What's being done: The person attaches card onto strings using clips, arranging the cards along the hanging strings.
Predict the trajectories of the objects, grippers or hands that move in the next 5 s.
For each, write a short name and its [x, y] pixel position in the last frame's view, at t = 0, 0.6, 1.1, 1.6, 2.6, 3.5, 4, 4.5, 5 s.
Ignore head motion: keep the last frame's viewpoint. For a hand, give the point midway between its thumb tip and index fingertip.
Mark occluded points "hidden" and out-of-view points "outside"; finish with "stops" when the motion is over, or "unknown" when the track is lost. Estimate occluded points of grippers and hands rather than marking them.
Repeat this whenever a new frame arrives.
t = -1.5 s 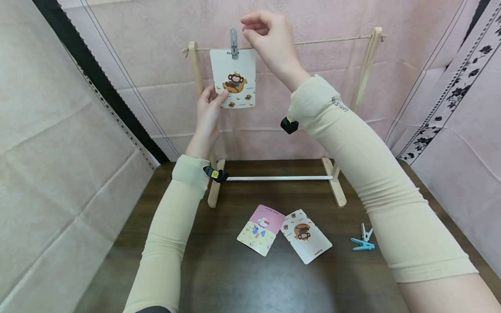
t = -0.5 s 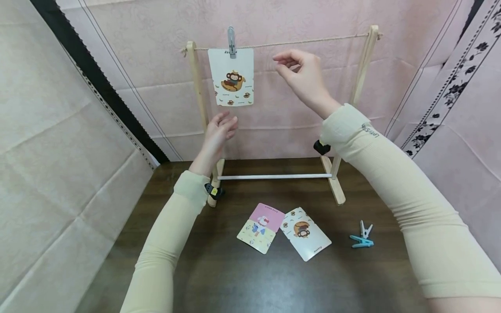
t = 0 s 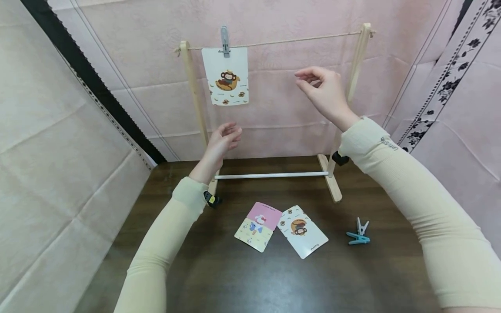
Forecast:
left hand: [237, 126] [243, 140] [249, 158] [252, 173] [250, 198] [246, 204] [251, 204] [257, 206] [262, 211]
right hand: [295, 77] [320, 99] [337, 116] [341, 140] [347, 174] [345, 203] [347, 216] [348, 226] [348, 232]

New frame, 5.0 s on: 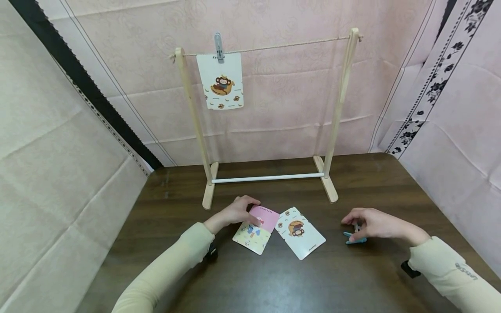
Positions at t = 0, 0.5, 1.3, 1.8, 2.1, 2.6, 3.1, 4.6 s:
pink and yellow cartoon card: [256, 230] [256, 230] [256, 231] [255, 230] [256, 230] [253, 226] [251, 223] [247, 209]
blue plastic clip: [356, 238] [356, 238] [352, 236] [352, 236] [352, 235] [350, 228] [346, 222] [343, 203]
left hand: [259, 214] [257, 215] [256, 216] [255, 215] [255, 214] [251, 209] [248, 206] [239, 189]
right hand: [344, 231] [344, 236] [340, 236] [340, 236] [340, 234] [339, 228] [339, 224] [337, 204]

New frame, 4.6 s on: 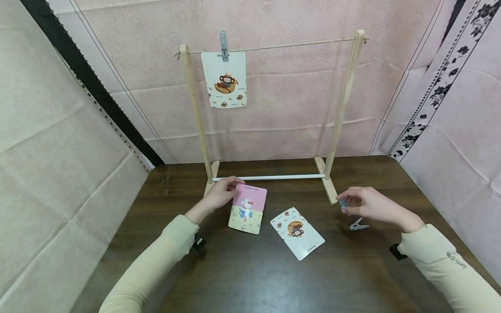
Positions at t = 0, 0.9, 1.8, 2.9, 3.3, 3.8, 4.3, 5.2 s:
pink and yellow cartoon card: [247, 208] [243, 198] [241, 182] [234, 163] [234, 155] [235, 147] [237, 135] [247, 114]
blue plastic clip: [344, 204] [343, 194] [344, 182] [344, 170] [343, 164] [343, 159] [341, 159] [338, 155]
left hand: [240, 188] [236, 178] [231, 163] [223, 143] [221, 134] [222, 124] [222, 112] [229, 89]
right hand: [338, 206] [339, 197] [339, 181] [339, 167] [336, 160] [337, 155] [334, 156] [333, 152]

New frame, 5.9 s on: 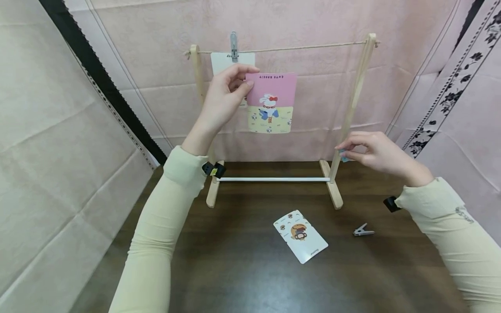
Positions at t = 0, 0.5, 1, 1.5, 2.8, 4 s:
pink and yellow cartoon card: [271, 103] [276, 98] [280, 93] [278, 88] [283, 82] hidden
blue plastic clip: [344, 155] [346, 146] [359, 128] [367, 107] [355, 56] hidden
left hand: [254, 76] [261, 73] [263, 68] [263, 63] [268, 56] unknown
right hand: [339, 153] [341, 143] [357, 124] [367, 104] [354, 46] unknown

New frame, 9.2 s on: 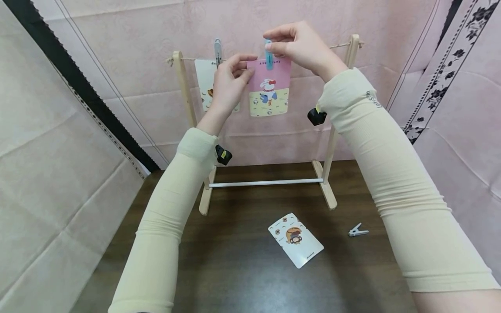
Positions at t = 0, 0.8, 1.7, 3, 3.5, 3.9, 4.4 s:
left hand: [253, 62] [252, 66] [247, 84] [246, 112] [242, 121] [237, 127] [231, 134]
right hand: [264, 41] [269, 40] [282, 60] [336, 100] [346, 111] [354, 121] [361, 131]

